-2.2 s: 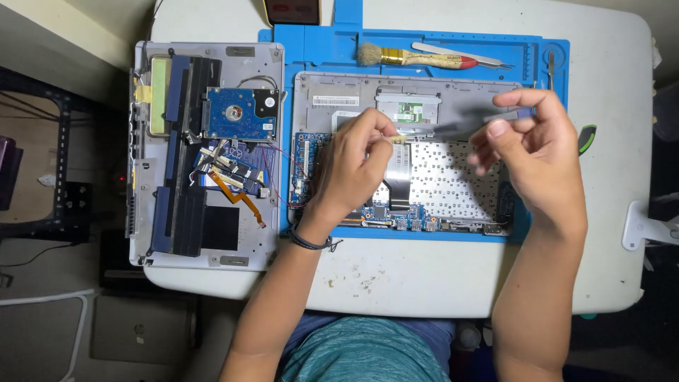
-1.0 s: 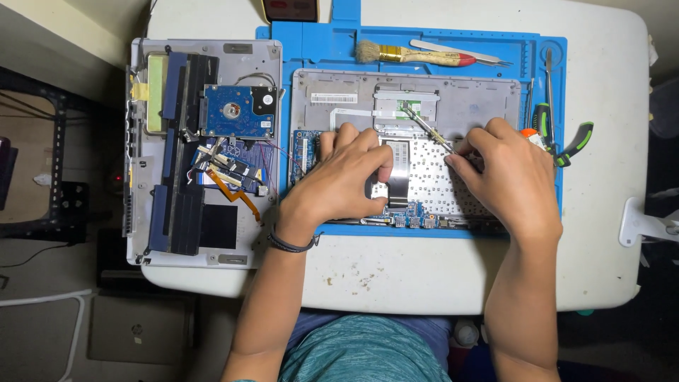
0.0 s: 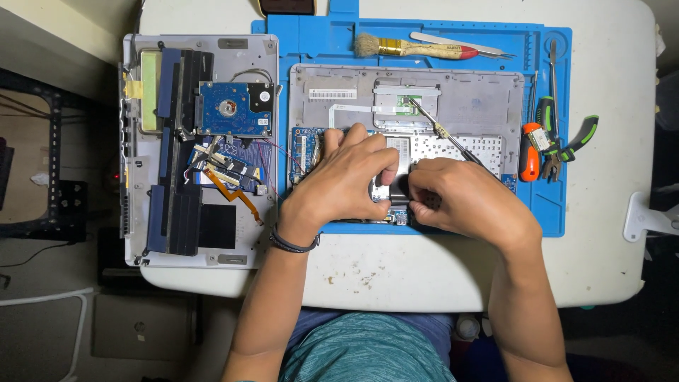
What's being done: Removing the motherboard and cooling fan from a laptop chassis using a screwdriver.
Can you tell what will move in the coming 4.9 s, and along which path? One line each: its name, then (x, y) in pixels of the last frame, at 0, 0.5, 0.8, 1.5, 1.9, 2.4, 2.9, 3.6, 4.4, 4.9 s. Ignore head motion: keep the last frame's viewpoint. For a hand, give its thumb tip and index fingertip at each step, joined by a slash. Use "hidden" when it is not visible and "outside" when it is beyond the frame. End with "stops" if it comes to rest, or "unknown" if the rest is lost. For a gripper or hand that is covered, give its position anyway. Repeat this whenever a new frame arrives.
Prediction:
left hand: (382, 209)/(382, 186) (382, 208)/(382, 186) (382, 209)/(381, 187) (382, 209)/(383, 188) (388, 203)/(384, 185) (391, 180)/(382, 177) (373, 162)/(380, 163) (372, 169)/(378, 164) stops
right hand: (414, 205)/(420, 203) (411, 201)/(421, 204) (412, 201)/(422, 204) (417, 207)/(420, 200) (408, 204)/(410, 201) (413, 183)/(419, 186) (426, 199)/(432, 195) (402, 227)/(405, 231) (406, 227)/(398, 223) (404, 225)/(393, 225)

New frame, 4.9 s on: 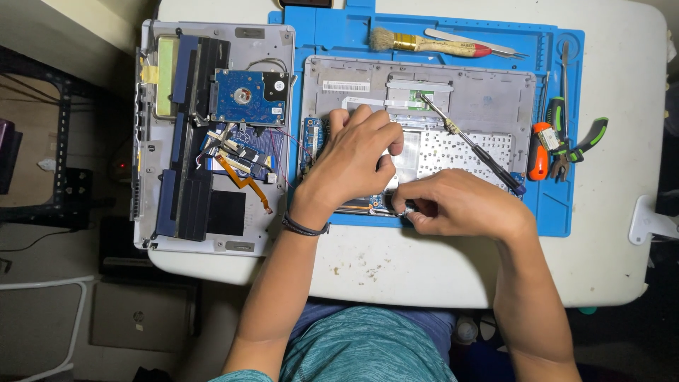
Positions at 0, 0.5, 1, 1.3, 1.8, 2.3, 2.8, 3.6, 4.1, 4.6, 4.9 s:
wide black ribbon cable: (406, 160) (405, 160) (406, 161) (406, 160) (408, 170) (407, 165) (398, 146) (403, 139) stops
left hand: (384, 163)/(389, 158) (384, 164)/(389, 158) (384, 165)/(389, 159) (383, 164)/(390, 159) (380, 151)/(391, 149) (355, 133)/(368, 131) (361, 143)/(367, 139) (368, 179)/(380, 141) (367, 173)/(377, 147) stops
right hand: (412, 217)/(401, 217) (412, 218)/(407, 220) (405, 216)/(395, 215) (399, 215)/(390, 216) (428, 179)/(425, 174) (423, 158)/(422, 150) (381, 183)/(388, 174) (382, 177)/(375, 170) (385, 177)/(380, 178) (390, 178)/(385, 183) (390, 172)/(381, 182)

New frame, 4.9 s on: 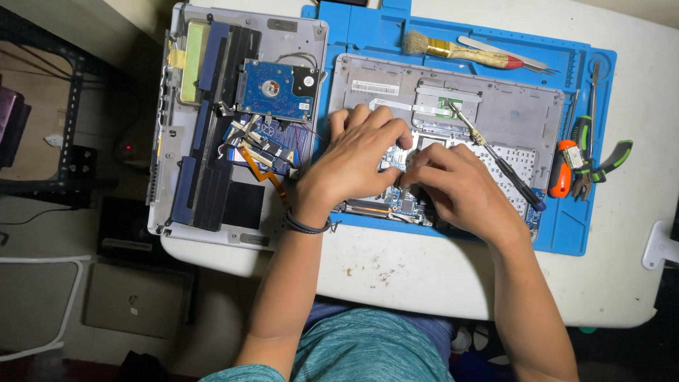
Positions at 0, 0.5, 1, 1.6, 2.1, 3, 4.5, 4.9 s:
black screwdriver with blue cap: (495, 157) (499, 155) (489, 156) (481, 161) (492, 133) (311, 122) (279, 108) (298, 89)
left hand: (393, 174)/(400, 152) (356, 117)/(379, 113) (396, 132)/(419, 131) (467, 158)/(477, 133) (435, 127)/(442, 121) (363, 99)/(378, 91) (361, 110)/(375, 103) (360, 96)/(372, 74)
right hand: (414, 177)/(406, 187) (474, 155)/(494, 147) (498, 158)/(496, 147) (483, 156)/(487, 156) (536, 114)/(562, 115) (400, 86)/(411, 91) (370, 95)/(386, 93) (374, 65)/(371, 58)

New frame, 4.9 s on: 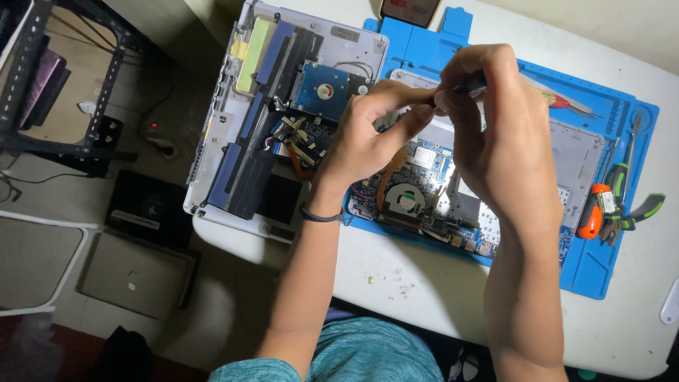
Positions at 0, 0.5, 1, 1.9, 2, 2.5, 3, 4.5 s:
black screwdriver with blue cap: (443, 104) (427, 109) (432, 104) (420, 91) (416, 91) (421, 97) (433, 98) (452, 109)
left hand: (428, 113)/(441, 94) (435, 115)/(415, 114) (429, 120)/(427, 108) (421, 107)/(408, 103) (419, 104)/(399, 107) (391, 109)/(406, 95) (391, 101)/(412, 104) (383, 102)/(403, 99)
right hand: (453, 87)/(455, 81) (454, 101)/(439, 97) (440, 93)/(450, 99) (435, 85)/(421, 79) (437, 101)/(417, 81) (418, 94)/(427, 73) (432, 81)/(459, 74) (458, 95)/(488, 89)

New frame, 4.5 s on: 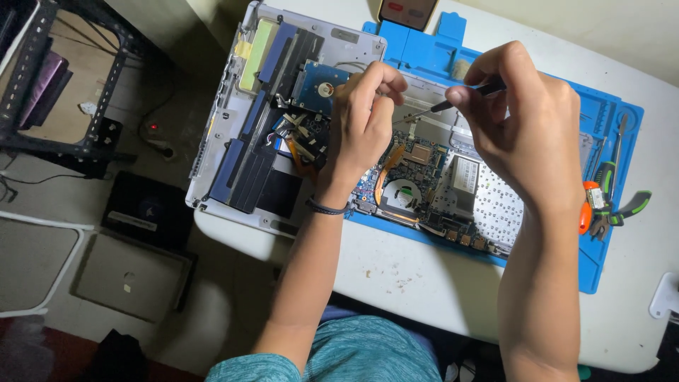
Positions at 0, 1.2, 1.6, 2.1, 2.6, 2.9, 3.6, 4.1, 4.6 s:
black screwdriver with blue cap: (447, 104) (541, 139) (541, 143) (522, 147) (548, 151) (529, 162) (531, 150) (519, 139) (517, 142)
left hand: (382, 98)/(400, 95) (442, 133)/(455, 125) (463, 139)/(487, 116) (463, 152)/(489, 121) (415, 130)/(454, 121) (409, 127)/(440, 132) (401, 116)/(415, 130) (443, 125)/(457, 119) (463, 137)/(470, 122)
right hand: (452, 90)/(480, 85) (589, 130)/(602, 140) (580, 132)/(591, 141) (562, 138)/(581, 141) (613, 150)/(601, 155) (592, 157)/(579, 160) (602, 153)/(590, 150) (582, 156)/(576, 148) (576, 160)/(567, 152)

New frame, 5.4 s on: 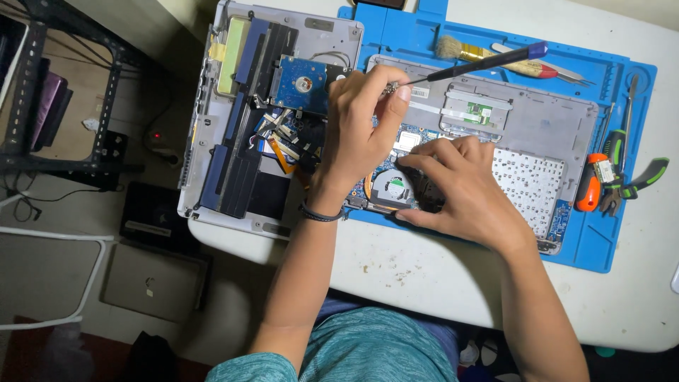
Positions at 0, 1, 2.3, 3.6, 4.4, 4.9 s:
black screwdriver with blue cap: (451, 72) (453, 79) (478, 152) (429, 116) (430, 110) (432, 122)
left hand: (403, 91)/(406, 94) (406, 96)/(409, 97) (410, 113)/(431, 123) (424, 137)/(417, 125) (431, 138)/(422, 134) (423, 143)/(434, 126)
right hand: (395, 216)/(399, 164) (403, 197)/(398, 176) (524, 149)/(514, 141) (431, 103)/(427, 106) (423, 116)/(422, 97) (436, 105)/(423, 91)

